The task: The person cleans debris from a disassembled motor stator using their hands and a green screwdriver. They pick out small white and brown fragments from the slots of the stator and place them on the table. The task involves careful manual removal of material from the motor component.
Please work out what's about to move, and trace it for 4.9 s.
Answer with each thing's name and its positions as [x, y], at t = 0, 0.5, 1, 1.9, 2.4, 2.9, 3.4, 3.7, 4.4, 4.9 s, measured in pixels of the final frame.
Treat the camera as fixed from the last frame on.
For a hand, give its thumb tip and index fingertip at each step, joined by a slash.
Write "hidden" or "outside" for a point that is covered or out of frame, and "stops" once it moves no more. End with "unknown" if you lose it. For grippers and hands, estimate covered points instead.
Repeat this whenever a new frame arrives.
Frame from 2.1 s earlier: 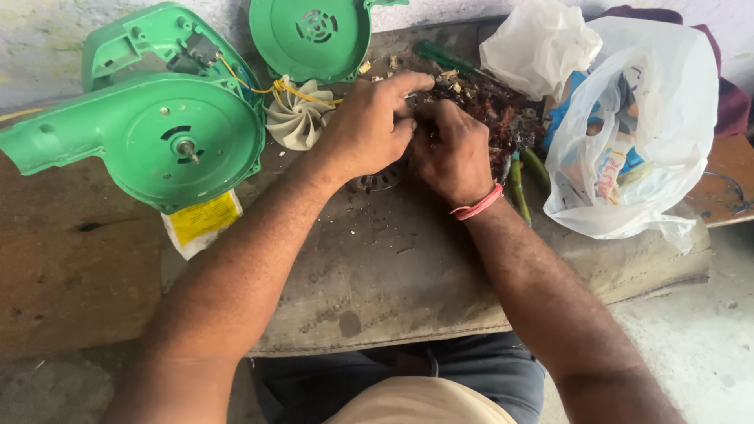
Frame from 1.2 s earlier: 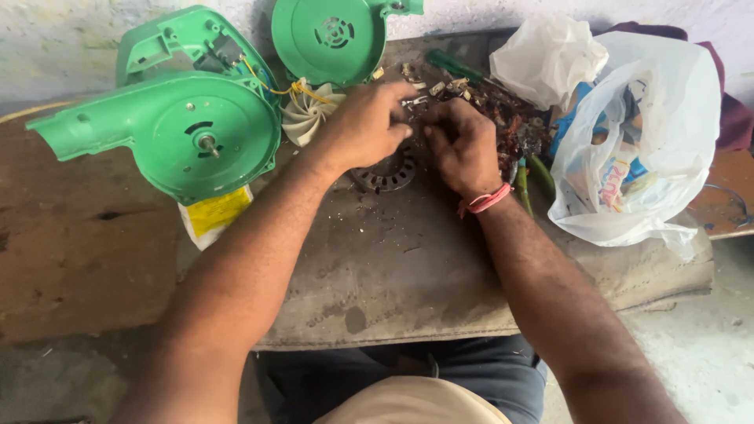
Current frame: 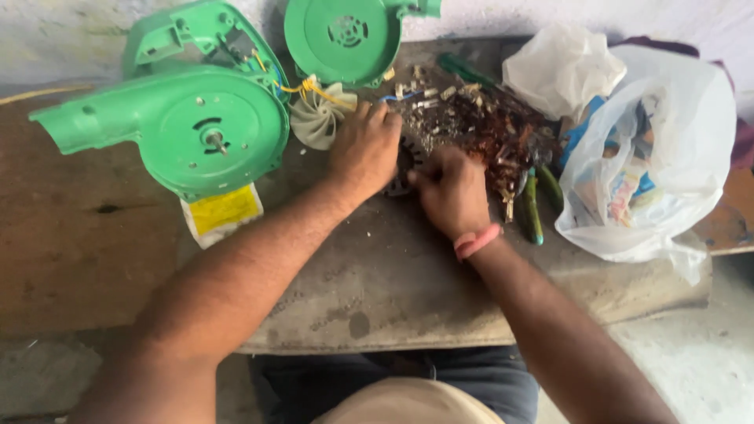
right hand: [408, 163]/[421, 157] [412, 144]/[427, 143] [412, 137]/[428, 137] [423, 120]/[431, 107] [420, 150]/[434, 149] [414, 136]/[427, 133] [410, 136]/[424, 131] [411, 148]/[424, 144] [406, 160]/[416, 155] [415, 142]/[424, 139]

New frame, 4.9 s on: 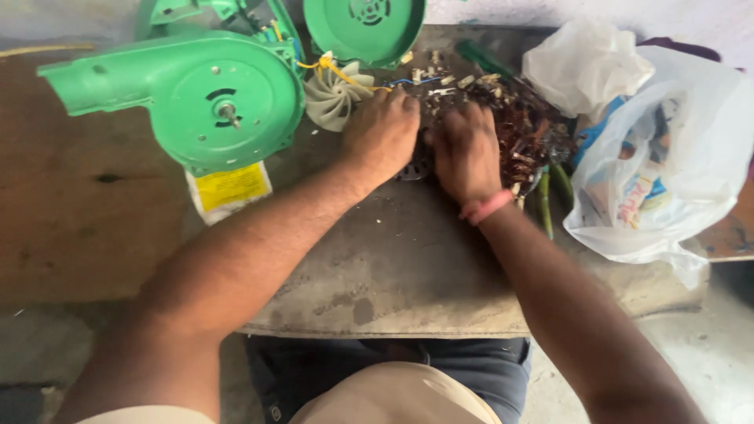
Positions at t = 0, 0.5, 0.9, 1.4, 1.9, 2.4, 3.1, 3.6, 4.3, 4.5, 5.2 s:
right hand: [435, 133]/[445, 130] [440, 131]/[449, 128] [442, 119]/[447, 120] [432, 121]/[444, 120] [436, 141]/[445, 136] [435, 149]/[441, 147] [429, 124]/[441, 122] [433, 143]/[442, 138] [435, 124]/[448, 125] [433, 143]/[446, 140] [431, 123]/[441, 120]

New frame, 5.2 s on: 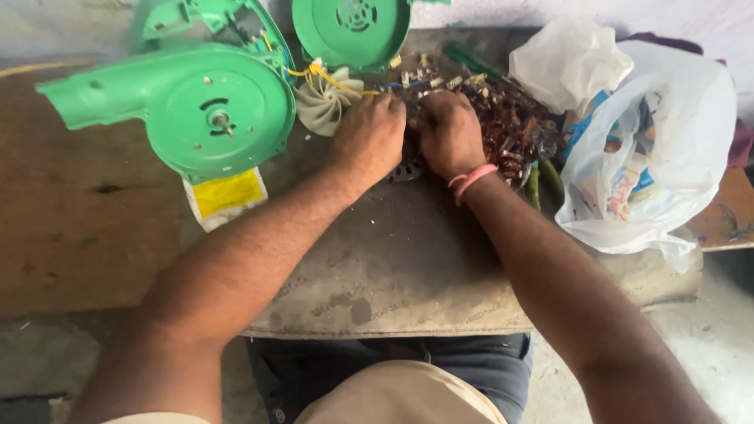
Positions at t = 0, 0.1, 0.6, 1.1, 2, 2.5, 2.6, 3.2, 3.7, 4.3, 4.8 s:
left hand: [389, 124]/[394, 114] [388, 122]/[393, 112] [388, 124]/[393, 113] [416, 137]/[415, 107] [411, 135]/[410, 105] [395, 148]/[394, 134] [398, 152]/[399, 129] [397, 143]/[398, 124] [387, 142]/[394, 123] stops
right hand: [416, 123]/[425, 119] [414, 129]/[421, 127] [425, 118]/[436, 113] [472, 91]/[484, 95] [478, 91]/[490, 95] [469, 96]/[482, 99] [469, 96]/[483, 100] [433, 138]/[442, 127] [423, 146]/[434, 144] [420, 133]/[427, 128] [424, 139]/[436, 137]

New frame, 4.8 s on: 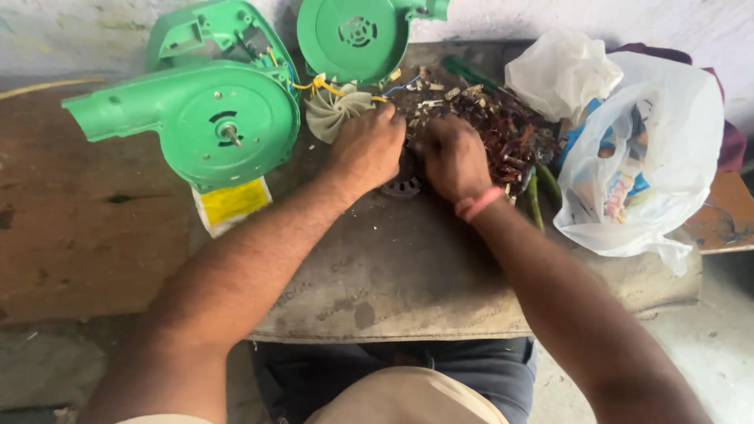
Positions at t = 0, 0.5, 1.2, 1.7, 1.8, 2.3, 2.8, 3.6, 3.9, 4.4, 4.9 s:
right hand: [422, 148]/[433, 145] [421, 159]/[431, 157] [415, 130]/[417, 129] [414, 125]/[415, 119] [419, 143]/[425, 135] [422, 155]/[430, 153] [424, 162]/[433, 159] [420, 154]/[427, 150] [415, 128]/[422, 125] [414, 131]/[420, 126] [415, 144]/[425, 142]

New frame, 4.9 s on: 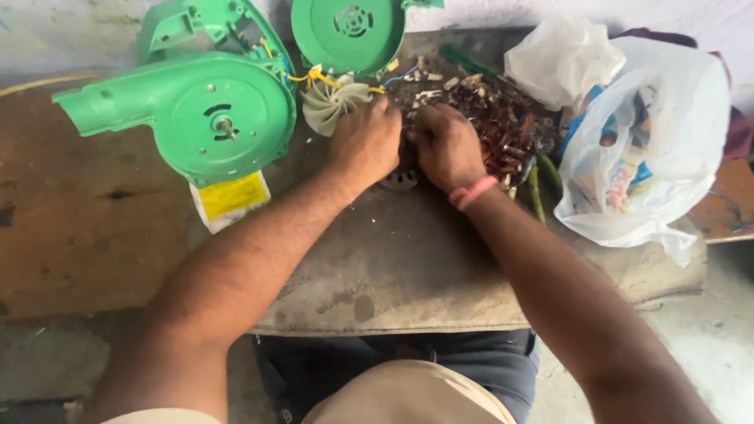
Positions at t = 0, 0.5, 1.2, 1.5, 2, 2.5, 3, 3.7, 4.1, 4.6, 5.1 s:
slotted metal motor stator ring: [398, 159] [399, 159] [398, 163] [399, 160] [399, 161] [398, 161] [401, 159] [426, 141] [425, 138] [391, 145] [410, 153]
left hand: [387, 135]/[389, 127] [388, 137]/[390, 126] [387, 140]/[389, 125] [387, 139]/[390, 125] [388, 142]/[389, 127] [387, 140]/[390, 126] [387, 139]/[391, 129] [426, 144]/[422, 114] [431, 151]/[442, 115] [397, 131]/[384, 106] [407, 138]/[384, 125]
right hand: [417, 136]/[426, 133] [422, 147]/[428, 144] [416, 135]/[424, 134] [419, 152]/[430, 149] [419, 145]/[430, 143] [415, 132]/[424, 129] [414, 120]/[423, 117] [484, 78]/[494, 82] [477, 78]/[488, 78] [469, 86]/[481, 89] [442, 103]/[455, 99]

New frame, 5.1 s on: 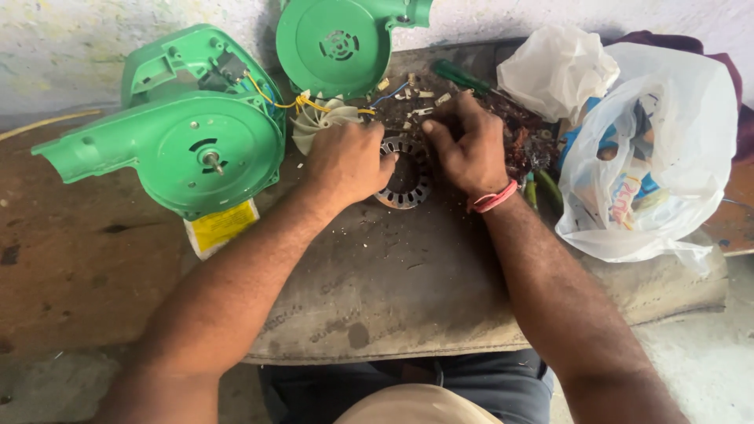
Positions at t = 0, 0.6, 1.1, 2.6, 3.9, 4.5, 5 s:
left hand: [395, 157]/[371, 145] [373, 161]/[369, 141] [369, 152]/[370, 140] [374, 152]/[375, 144] [372, 154]/[371, 145] stops
right hand: [427, 122]/[440, 117] [412, 156]/[423, 151] [404, 154]/[409, 146] [406, 135]/[415, 131] [409, 150]/[421, 148] [404, 135]/[414, 130] [411, 147]/[417, 141]

